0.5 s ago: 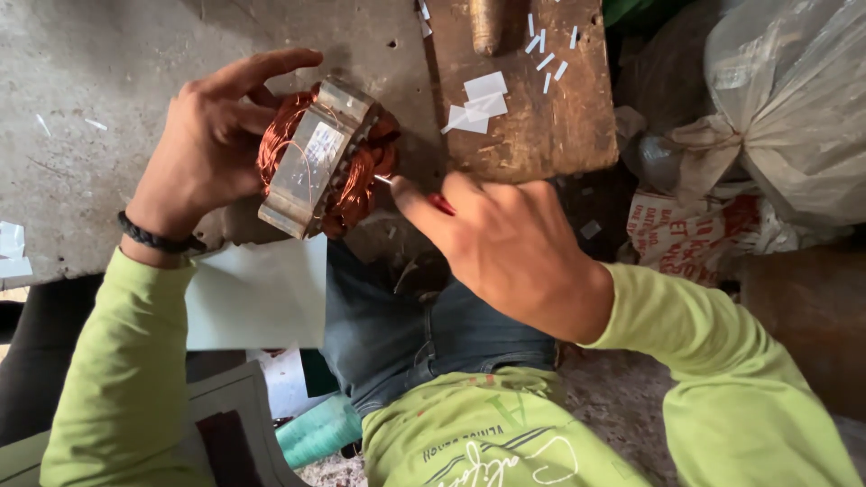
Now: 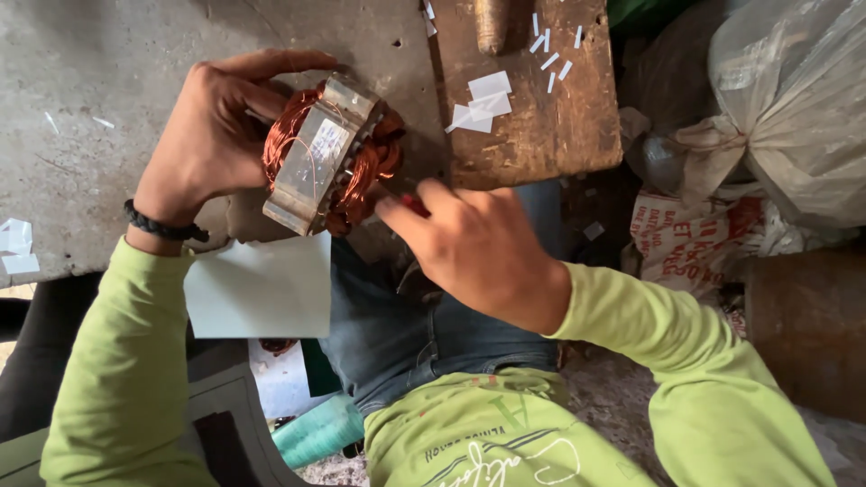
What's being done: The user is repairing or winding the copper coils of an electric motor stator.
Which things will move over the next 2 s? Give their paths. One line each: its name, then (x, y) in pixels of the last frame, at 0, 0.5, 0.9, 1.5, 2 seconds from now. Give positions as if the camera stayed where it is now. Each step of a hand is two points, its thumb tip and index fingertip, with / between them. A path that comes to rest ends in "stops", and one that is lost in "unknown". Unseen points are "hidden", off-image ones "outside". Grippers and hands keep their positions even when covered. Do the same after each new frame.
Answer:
red-handled screwdriver: (407, 202) (421, 205) (427, 211) stops
left hand: (311, 163)/(312, 135) (314, 154)/(321, 121) stops
right hand: (408, 218)/(382, 200) (436, 222)/(395, 183) (441, 222)/(393, 190) (437, 228)/(402, 195) (436, 226)/(394, 190)

